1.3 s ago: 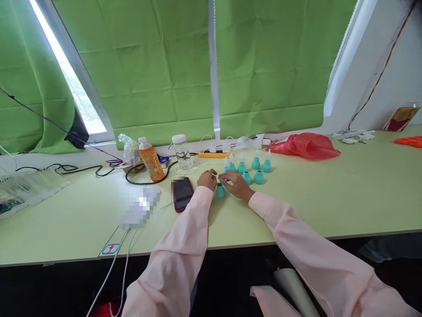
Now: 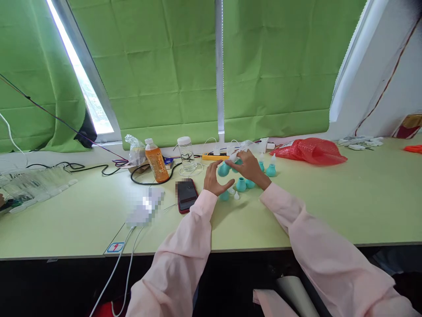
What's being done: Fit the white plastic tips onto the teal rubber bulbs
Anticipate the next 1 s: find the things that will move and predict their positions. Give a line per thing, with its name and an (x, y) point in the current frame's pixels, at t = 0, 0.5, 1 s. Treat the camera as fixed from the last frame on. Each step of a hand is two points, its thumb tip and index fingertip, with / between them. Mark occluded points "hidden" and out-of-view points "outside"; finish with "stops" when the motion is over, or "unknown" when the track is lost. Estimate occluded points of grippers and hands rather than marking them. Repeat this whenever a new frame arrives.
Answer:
teal rubber bulb: (224, 170) (218, 170) (214, 171)
teal rubber bulb: (229, 172) (225, 173) (221, 174)
left hand: (233, 181)/(223, 162) (223, 167)/(222, 161) (214, 164)/(219, 168)
right hand: (227, 162)/(231, 161) (232, 165)/(233, 165) (223, 174)/(229, 166)

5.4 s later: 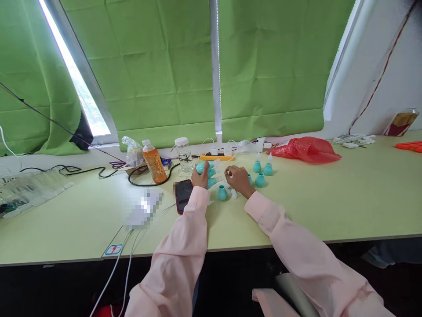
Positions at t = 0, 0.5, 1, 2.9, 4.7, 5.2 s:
left hand: (208, 163)/(206, 167) (210, 163)/(207, 167) (215, 167)/(209, 168) unknown

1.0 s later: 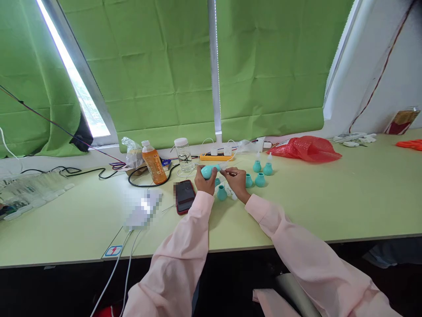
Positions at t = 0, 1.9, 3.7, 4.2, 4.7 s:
teal rubber bulb: (208, 172) hidden (196, 170) (199, 168) (202, 169)
right hand: (222, 170)/(221, 171) (220, 175)/(217, 171) (220, 174)/(221, 176) (227, 180)/(225, 179) (222, 170)/(221, 171)

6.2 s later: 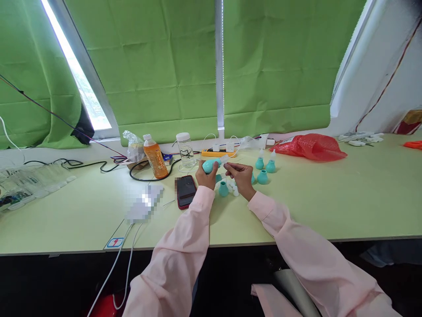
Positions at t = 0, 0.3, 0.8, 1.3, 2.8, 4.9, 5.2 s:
teal rubber bulb: (209, 166) (209, 166) (209, 165) (210, 166) (200, 162) hidden (213, 164)
teal rubber bulb: hidden hidden hidden hidden (209, 163) hidden (221, 172)
teal rubber bulb: (218, 178) (217, 177) (217, 178) (217, 177) (210, 174) hidden (217, 182)
left hand: (216, 162)/(211, 165) (216, 162)/(211, 165) (217, 162)/(213, 166) (219, 163)/(213, 164) (207, 156)/(203, 159) unknown
right hand: (225, 165)/(225, 164) (227, 164)/(226, 163) (229, 164)/(229, 164) (230, 164)/(235, 168) (229, 175)/(227, 176) (228, 166)/(232, 175) (230, 162)/(226, 163)

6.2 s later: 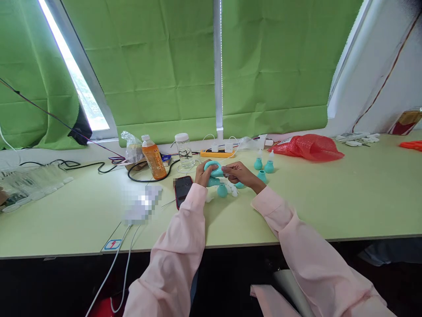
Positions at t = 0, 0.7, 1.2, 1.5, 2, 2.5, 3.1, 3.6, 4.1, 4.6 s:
teal rubber bulb: (212, 167) (211, 163) (244, 163) (230, 179) (232, 191) (233, 186) (232, 184) (206, 167) (204, 166) (212, 169)
white plastic tip: hidden (228, 163) (244, 151) (226, 168) (233, 179) (234, 178) (236, 176) (236, 180) hidden hidden
left hand: (216, 166)/(214, 171) (218, 161)/(215, 165) (215, 164)/(218, 168) (236, 184)/(231, 177) (240, 194)/(235, 193) (238, 189)/(235, 190) (238, 185)/(239, 190) (201, 160)/(212, 162) (194, 159)/(206, 161) (205, 159)/(215, 167)
right hand: (223, 169)/(231, 175) (223, 167)/(227, 167) (246, 152)/(242, 153) (226, 171)/(227, 173) (225, 182)/(240, 184) (229, 173)/(240, 180) (239, 163)/(247, 173) (234, 182)/(247, 184) (225, 179)/(227, 175) (229, 173)/(227, 164)

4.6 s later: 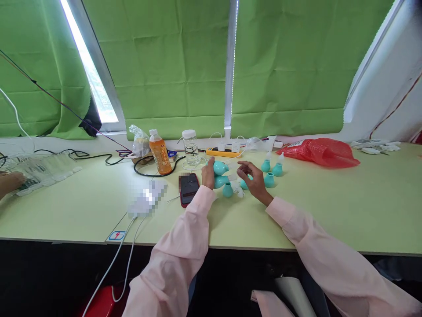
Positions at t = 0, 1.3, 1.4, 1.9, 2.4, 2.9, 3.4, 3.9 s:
teal rubber bulb: (220, 167) (260, 168) (262, 168) (260, 174) stops
teal rubber bulb: hidden (217, 166) (217, 166) (219, 167) (231, 177) (239, 184) (240, 187) (212, 163)
teal rubber bulb: (220, 181) (222, 179) (222, 179) (223, 181) (229, 191) (232, 200) (229, 204) (220, 182)
white plastic tip: hidden (230, 160) (229, 160) (231, 164) (244, 176) (251, 178) (261, 171) (240, 171)
left hand: (213, 157)/(222, 165) (218, 162)/(219, 161) (218, 162)/(218, 161) (222, 165)/(222, 164) (240, 178)/(240, 174) (249, 187)/(244, 185) (246, 180)/(247, 189) (215, 160)/(215, 161)

